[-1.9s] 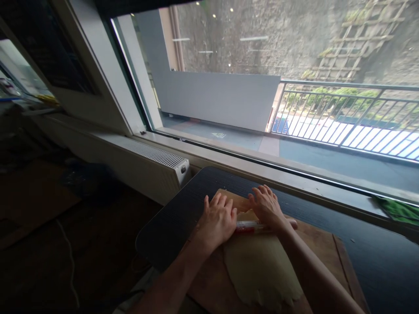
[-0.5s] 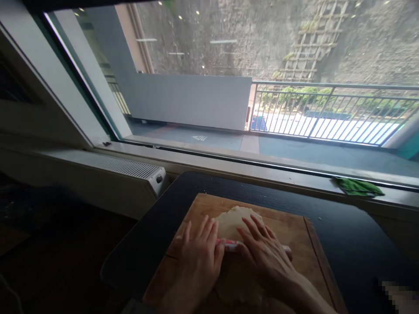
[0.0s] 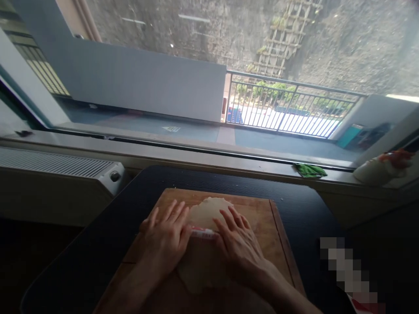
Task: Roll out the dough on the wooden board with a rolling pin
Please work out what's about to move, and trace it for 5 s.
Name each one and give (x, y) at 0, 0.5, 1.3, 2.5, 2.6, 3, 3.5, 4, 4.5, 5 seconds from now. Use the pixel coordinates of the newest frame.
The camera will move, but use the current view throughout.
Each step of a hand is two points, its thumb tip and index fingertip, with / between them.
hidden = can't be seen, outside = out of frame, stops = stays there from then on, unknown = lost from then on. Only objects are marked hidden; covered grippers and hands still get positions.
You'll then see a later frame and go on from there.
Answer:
wooden rolling pin with red and white label: (198, 232) (199, 232) (201, 224) (214, 215) (209, 220) (211, 221) (219, 233) stops
left hand: (193, 217)/(192, 204) (192, 221)/(192, 210) (197, 206)/(194, 198) (216, 189)/(212, 186) (211, 195)/(210, 192) (211, 200)/(208, 200) (245, 199)/(240, 200) (227, 196)/(223, 194) (216, 221)/(217, 207) (216, 223)/(217, 206)
right hand: (218, 226)/(215, 213) (218, 233)/(216, 217) (217, 218)/(218, 209) (229, 205)/(230, 199) (221, 221)/(223, 209) (224, 233)/(223, 229) (244, 260)/(245, 248) (249, 221)/(249, 227) (244, 223)/(242, 212) (243, 226)/(242, 209)

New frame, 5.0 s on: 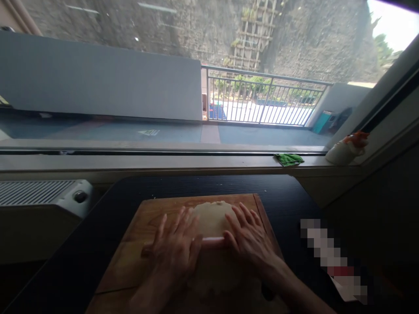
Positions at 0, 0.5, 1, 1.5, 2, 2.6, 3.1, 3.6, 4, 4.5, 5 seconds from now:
wooden rolling pin with red and white label: (202, 243) (204, 241) (206, 239) (209, 236) (210, 227) (209, 228) (208, 221) (208, 214) (209, 209) (209, 212) (211, 216)
left hand: (200, 232)/(200, 214) (202, 223)/(200, 208) (203, 222)/(202, 207) (204, 216)/(202, 203) (204, 209)/(201, 199) (204, 211)/(203, 199) (203, 202)/(201, 194) (202, 193)/(199, 185) (203, 188)/(199, 180) (205, 193)/(203, 183) (204, 207)/(206, 195)
right hand: (227, 229)/(226, 212) (222, 226)/(222, 206) (222, 222)/(224, 204) (223, 215)/(224, 200) (225, 205)/(226, 196) (224, 205)/(224, 196) (223, 198)/(224, 191) (223, 188)/(224, 183) (222, 184)/(224, 180) (225, 189)/(224, 186) (228, 199)/(228, 197)

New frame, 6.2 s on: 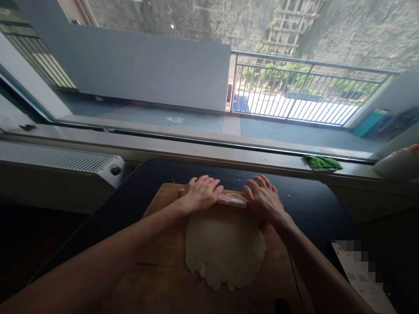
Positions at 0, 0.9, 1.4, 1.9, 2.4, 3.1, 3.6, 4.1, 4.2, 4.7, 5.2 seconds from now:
wooden rolling pin with red and white label: (228, 201) (228, 207) (228, 214) (222, 236) (223, 250) (223, 238) (224, 249) (224, 236) (225, 250) (226, 232) (226, 213)
left hand: (221, 188)/(220, 184) (220, 195)/(217, 184) (220, 207)/(217, 191) (211, 234)/(214, 212) (216, 263)/(223, 234) (223, 243)/(223, 216) (222, 260)/(225, 230) (224, 236)/(222, 212) (222, 264)/(226, 232) (226, 230)/(224, 209) (227, 200)/(221, 189)
right hand: (247, 188)/(248, 183) (246, 196)/(249, 188) (243, 210)/(248, 196) (243, 245)/(246, 217) (245, 278)/(246, 240) (243, 251)/(247, 222) (246, 271)/(251, 236) (243, 244)/(249, 216) (247, 274)/(254, 238) (247, 241)/(250, 215) (240, 204)/(246, 191)

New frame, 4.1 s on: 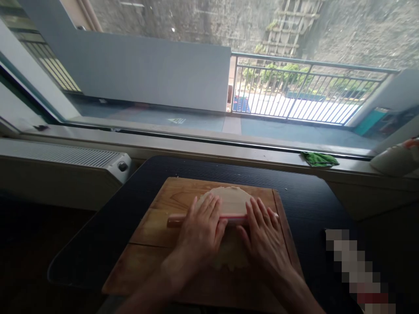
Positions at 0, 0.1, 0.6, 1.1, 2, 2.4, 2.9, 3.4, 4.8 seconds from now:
wooden rolling pin with red and white label: (224, 220) (225, 232) (226, 216) (227, 201) (229, 227) (227, 207) (226, 200) (226, 204) (225, 198)
left hand: (224, 220)/(223, 200) (222, 242)/(226, 216) (226, 214)/(224, 197) (227, 189)/(221, 181) (230, 228)/(226, 204) (227, 195)/(222, 185) (226, 186)/(222, 181) (228, 190)/(223, 179) (224, 187)/(220, 179)
right hand: (242, 227)/(247, 203) (245, 252)/(251, 221) (245, 224)/(248, 202) (239, 193)/(245, 181) (247, 244)/(251, 215) (240, 203)/(245, 188) (238, 190)/(243, 180) (239, 194)/(245, 183) (236, 187)/(241, 179)

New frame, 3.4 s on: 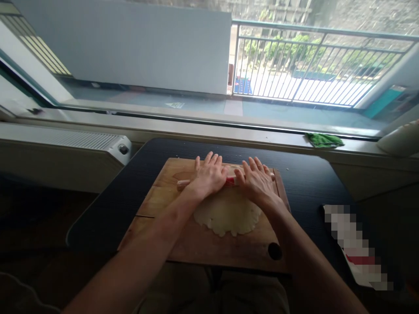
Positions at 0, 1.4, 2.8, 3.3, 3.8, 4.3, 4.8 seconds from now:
wooden rolling pin with red and white label: (227, 181) (226, 176) (198, 179) (193, 174) (190, 176) (211, 186) (209, 193)
flat sheet of pale dough: (227, 202) (227, 202) (229, 200) (229, 201) (228, 202) (226, 215) (218, 215)
left hand: (228, 168)/(223, 158) (224, 165)/(220, 158) (194, 193)/(197, 188) (191, 187)/(193, 180) (188, 190)/(189, 183) (205, 199)/(208, 189) (204, 180)/(203, 168)
right hand: (239, 171)/(245, 162) (236, 165)/(241, 158) (231, 171)/(237, 166) (231, 172)/(236, 165) (231, 172)/(237, 176) (261, 188)/(260, 190) (226, 166)/(224, 161)

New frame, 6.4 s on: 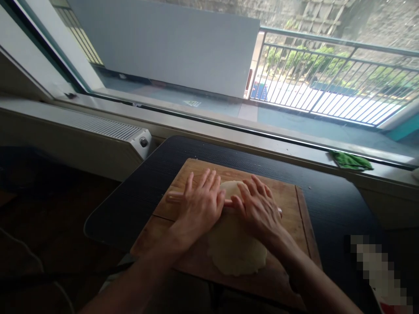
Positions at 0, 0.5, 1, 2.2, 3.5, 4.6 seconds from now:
wooden rolling pin with red and white label: (224, 204) (224, 209) (224, 210) (222, 201) (266, 217) (266, 216)
left hand: (223, 191)/(222, 177) (224, 198)/(222, 184) (226, 202)/(225, 186) (222, 196)/(222, 182) (259, 189)/(255, 185) (264, 192)/(257, 176)
right hand: (236, 197)/(238, 186) (241, 202)/(239, 191) (243, 201)/(241, 190) (242, 192)/(242, 183) (290, 208)/(287, 202) (292, 211)/(290, 201)

